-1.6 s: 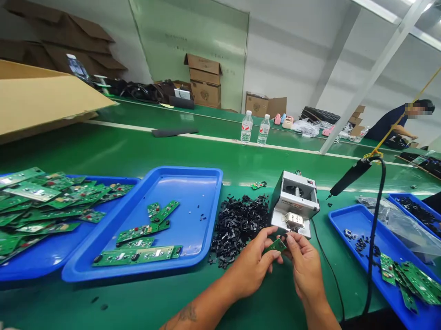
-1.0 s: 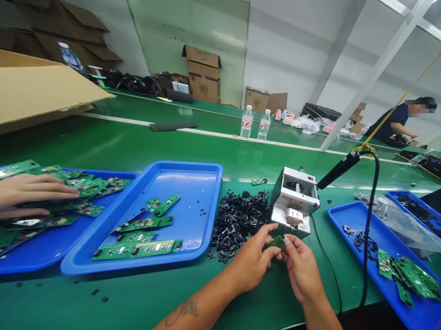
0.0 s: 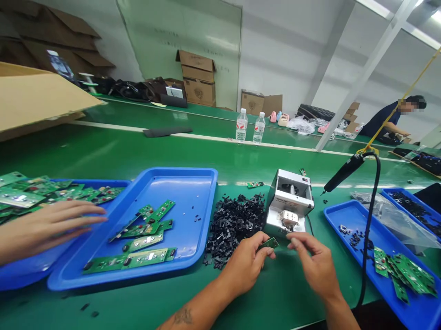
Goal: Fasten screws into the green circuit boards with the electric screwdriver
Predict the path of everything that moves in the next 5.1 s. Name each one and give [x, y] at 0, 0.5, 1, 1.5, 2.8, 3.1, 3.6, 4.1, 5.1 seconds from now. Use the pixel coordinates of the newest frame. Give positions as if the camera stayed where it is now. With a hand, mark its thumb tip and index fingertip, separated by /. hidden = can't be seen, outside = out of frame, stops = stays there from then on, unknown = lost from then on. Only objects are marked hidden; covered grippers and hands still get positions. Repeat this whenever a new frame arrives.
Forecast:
black electric screwdriver: [344, 173] [337, 169] [362, 187] [330, 201] [324, 218] [328, 205] [341, 210] [323, 205] [306, 202]
small green circuit board: [270, 244] [275, 226] [266, 227] [267, 228] [265, 229] [266, 228] [263, 231] stops
left hand: [273, 249]/[274, 255] [280, 231]/[275, 236] [277, 230]/[275, 237] [278, 230]/[276, 235] [279, 228]/[277, 234] [279, 230]/[277, 234] [279, 230]/[277, 234] [279, 231]/[277, 234] [279, 235]/[273, 240]
right hand: [294, 239]/[290, 235] [318, 172]/[330, 173] [331, 195]/[354, 185] [294, 205]/[310, 193] [289, 214]/[326, 192] [297, 206]/[319, 190] [296, 205]/[343, 186] [286, 205]/[328, 182] [278, 211]/[297, 190]

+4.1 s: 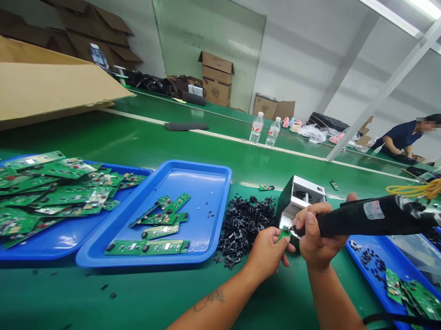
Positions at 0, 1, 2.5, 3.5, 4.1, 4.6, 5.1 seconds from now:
black electric screwdriver: [358, 217] [332, 212] [360, 185] stops
small green circuit board: [284, 236] [288, 236] [276, 182] stops
small green circuit board: hidden hidden hidden [271, 240] [273, 243] [284, 259] [282, 257]
small black plastic clip: hidden hidden hidden [283, 267] [277, 277] hidden hidden
right hand: [309, 212]/[357, 194] [299, 217]/[320, 199] [255, 262]/[254, 248] [290, 281]/[285, 268] [280, 275]/[281, 273] [295, 254]/[292, 247] [293, 257]/[286, 249]

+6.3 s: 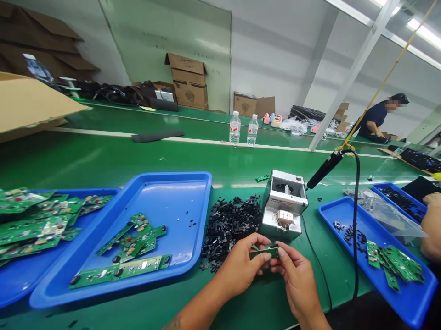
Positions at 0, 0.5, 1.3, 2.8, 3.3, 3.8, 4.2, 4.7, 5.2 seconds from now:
black electric screwdriver: [325, 171] [325, 171] [325, 171] [345, 211] [329, 221] [321, 205] [315, 194] [327, 166] [313, 179]
small green circuit board: [267, 251] [271, 256] [266, 231] stops
left hand: [270, 256]/[271, 246] [273, 261]/[281, 252] [270, 231]/[269, 233] [270, 228]/[269, 233] [270, 228]/[270, 233] [270, 227]/[270, 231] [273, 221]/[270, 231] [272, 223]/[271, 235] [273, 223]/[271, 238]
right hand: [280, 249]/[276, 243] [282, 255]/[277, 250] [315, 196]/[338, 191] [297, 208]/[331, 190] [285, 215]/[312, 198] unknown

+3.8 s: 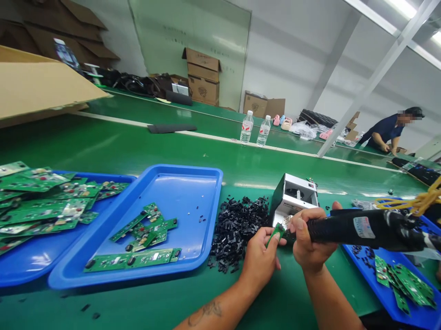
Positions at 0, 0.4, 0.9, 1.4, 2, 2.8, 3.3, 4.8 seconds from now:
black electric screwdriver: [348, 218] [341, 205] [357, 182] [343, 195] [345, 198] [342, 195] [333, 190] [335, 193]
left hand: [281, 231]/[279, 235] [285, 226]/[279, 235] [284, 227]/[280, 239] [284, 227]/[281, 242] [284, 229]/[281, 245] [283, 229]/[281, 245] [285, 228]/[283, 241] [288, 230]/[284, 241]

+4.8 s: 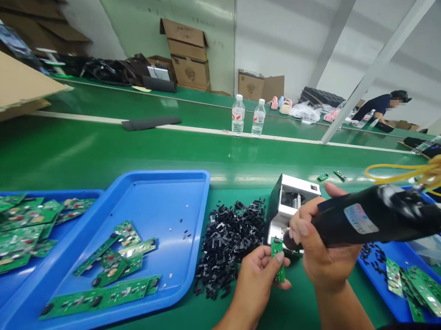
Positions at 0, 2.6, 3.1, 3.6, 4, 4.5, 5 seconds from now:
black electric screwdriver: [351, 220] hidden hidden [330, 205] [335, 209] [335, 200] [337, 213]
small green circuit board: [278, 256] [275, 246] stops

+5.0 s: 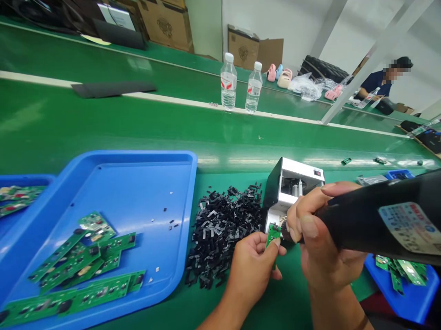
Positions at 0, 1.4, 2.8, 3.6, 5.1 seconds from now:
black electric screwdriver: [376, 220] [358, 201] [381, 231] [395, 234] [377, 200]
small green circuit board: [274, 236] [272, 232] [269, 233] [269, 233] [245, 154]
left hand: [285, 237]/[280, 244] [284, 240]/[276, 246] [276, 236]/[272, 251] [276, 236]/[272, 251] [241, 162]/[235, 144]
right hand: [301, 217]/[318, 196] [317, 214]/[337, 181] [330, 233]/[375, 203] [331, 225]/[395, 198] [290, 271]/[299, 252]

